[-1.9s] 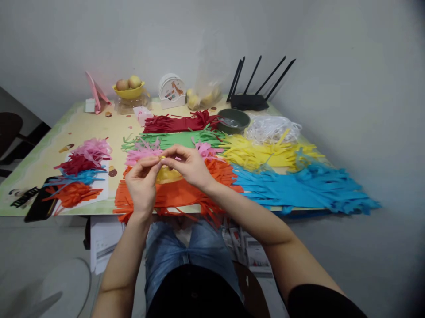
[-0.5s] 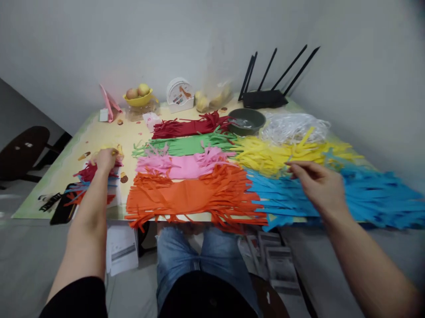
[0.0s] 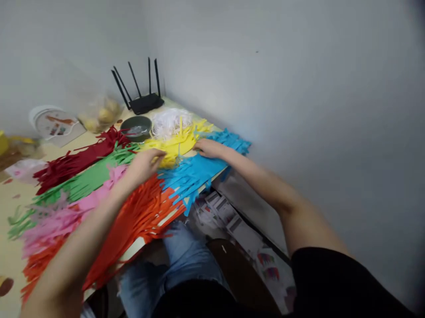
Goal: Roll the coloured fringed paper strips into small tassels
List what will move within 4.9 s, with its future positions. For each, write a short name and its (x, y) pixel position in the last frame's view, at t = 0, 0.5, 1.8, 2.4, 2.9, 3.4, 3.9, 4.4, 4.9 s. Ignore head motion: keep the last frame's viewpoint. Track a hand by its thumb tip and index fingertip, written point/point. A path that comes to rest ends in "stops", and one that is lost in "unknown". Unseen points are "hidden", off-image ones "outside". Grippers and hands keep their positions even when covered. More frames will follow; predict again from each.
yellow fringed paper strip: (178, 146) (182, 142) (180, 142) (162, 132) (46, 149) (14, 273) (3, 278) (7, 291) outside
left hand: (157, 157)/(161, 155) (183, 154)/(180, 150) (175, 143)/(177, 142) (141, 126)/(141, 125) (8, 164)/(6, 160) outside outside outside (0, 309)/outside
right hand: (199, 152)/(192, 151) (190, 144)/(190, 145) (186, 147)/(184, 146) unknown

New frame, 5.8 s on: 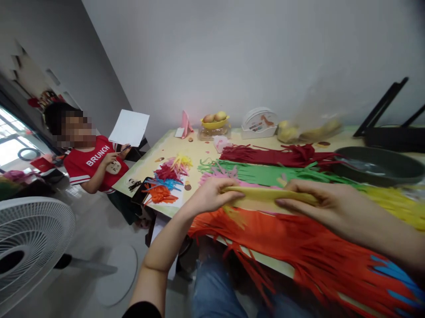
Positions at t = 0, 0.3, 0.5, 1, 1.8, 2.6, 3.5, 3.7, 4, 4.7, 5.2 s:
yellow fringed paper strip: (260, 198) (260, 197) (266, 197) (278, 183) (284, 179) (279, 189) (287, 190) (288, 190) (285, 191) (293, 202) (286, 197)
left hand: (248, 196)/(239, 200) (250, 196)/(241, 199) (252, 195)/(240, 200) (258, 181)/(255, 177) (253, 175)/(254, 170) (277, 183)/(260, 189) (259, 186)/(255, 193) (265, 193)/(260, 180) (266, 192)/(259, 190) (267, 196)/(255, 201) (262, 192)/(259, 189)
right hand: (277, 200)/(285, 205) (276, 196)/(281, 204) (276, 199)/(279, 199) (313, 190)/(302, 182) (325, 183)/(314, 175) (290, 192)/(298, 191) (336, 196)/(321, 202) (318, 199)/(311, 188) (304, 209)/(294, 188) (317, 216)/(299, 189) (321, 203)/(310, 201)

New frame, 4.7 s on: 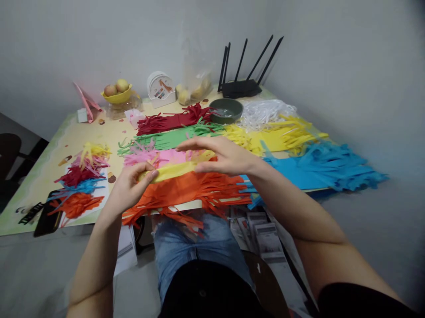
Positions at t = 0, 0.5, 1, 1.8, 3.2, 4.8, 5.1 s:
yellow fringed paper strip: (174, 170) (168, 167) (168, 170) (172, 171) (170, 175) (166, 170) (165, 162)
left hand: (157, 173)/(154, 180) (151, 171)/(151, 168) (153, 175)/(149, 181) (157, 176)/(159, 170) (163, 175)/(168, 173) (148, 158)/(144, 164) (153, 149)/(147, 148)
right hand: (185, 176)/(174, 157) (185, 164)/(181, 164) (183, 166)/(179, 166) (185, 169)/(180, 169) (171, 183)/(171, 183) (217, 112)/(221, 108) (217, 102)/(219, 98)

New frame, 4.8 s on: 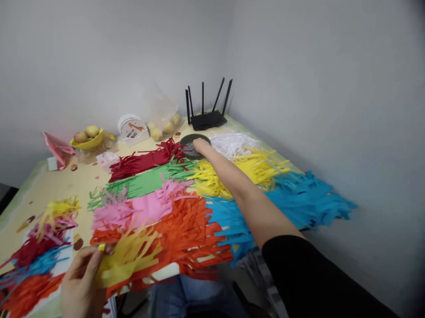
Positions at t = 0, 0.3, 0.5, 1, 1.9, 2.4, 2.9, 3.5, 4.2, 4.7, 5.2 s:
yellow fringed paper strip: (126, 254) (120, 248) (112, 255) outside (98, 269) (99, 268) (96, 274) (92, 274) (11, 204) (56, 211) (56, 211)
green fringed paper strip: hidden hidden hidden hidden hidden hidden hidden hidden hidden (142, 186) (156, 181)
left hand: (101, 247)/(100, 251) (108, 232)/(105, 227) (109, 230)/(109, 227) (103, 261)/(104, 253) (114, 229)/(115, 226) (112, 231)/(112, 231) (108, 233)/(107, 233) (104, 240)/(105, 231) (25, 196)/(33, 191) (101, 192)/(105, 187) (152, 195)/(152, 187)
right hand: (190, 150)/(194, 146) (187, 145)/(188, 140) (172, 158)/(174, 157) (98, 275)/(112, 249) (103, 236)/(115, 225) (103, 236)/(114, 225) (99, 238)/(110, 227) (103, 233)/(108, 234) (139, 206)/(139, 204) (164, 190)/(161, 189) (165, 185)/(164, 185)

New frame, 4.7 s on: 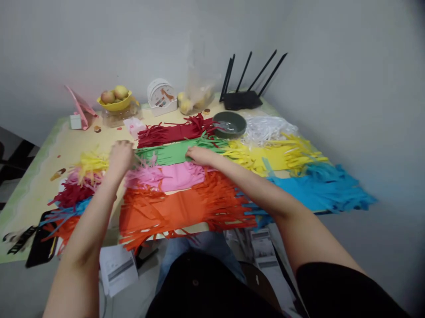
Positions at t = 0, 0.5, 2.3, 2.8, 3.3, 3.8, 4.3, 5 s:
green fringed paper strip: (170, 153) (182, 151) (75, 137) (155, 159) (169, 163) (175, 173) (179, 183) (180, 182)
left hand: (135, 151)/(136, 148) (179, 163)/(178, 156) (29, 129)/(29, 125) (144, 150)/(148, 144) (155, 165)/(154, 164) (152, 179)/(152, 176) (150, 195)/(157, 188) (168, 191)/(157, 193)
right hand: (192, 160)/(188, 159) (194, 155)/(191, 155) (183, 141)/(184, 138) (151, 168)/(147, 138) (187, 159)/(186, 158) (210, 165)/(195, 167) (223, 176)/(204, 180) (199, 184)/(203, 181)

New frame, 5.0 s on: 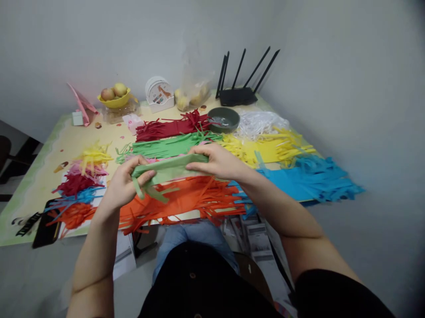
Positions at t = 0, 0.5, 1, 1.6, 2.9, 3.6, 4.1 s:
left hand: (156, 173)/(147, 175) (143, 176)/(148, 180) (153, 176)/(151, 181) (145, 180)/(147, 185) (157, 179)/(158, 172) (151, 172)/(154, 170) (140, 180)/(151, 172)
right hand: (185, 168)/(189, 166) (193, 162)/(188, 169) (184, 165)/(188, 166) (187, 166)/(186, 172) (178, 172)/(182, 177) (183, 166)/(178, 166) (184, 175)/(174, 179)

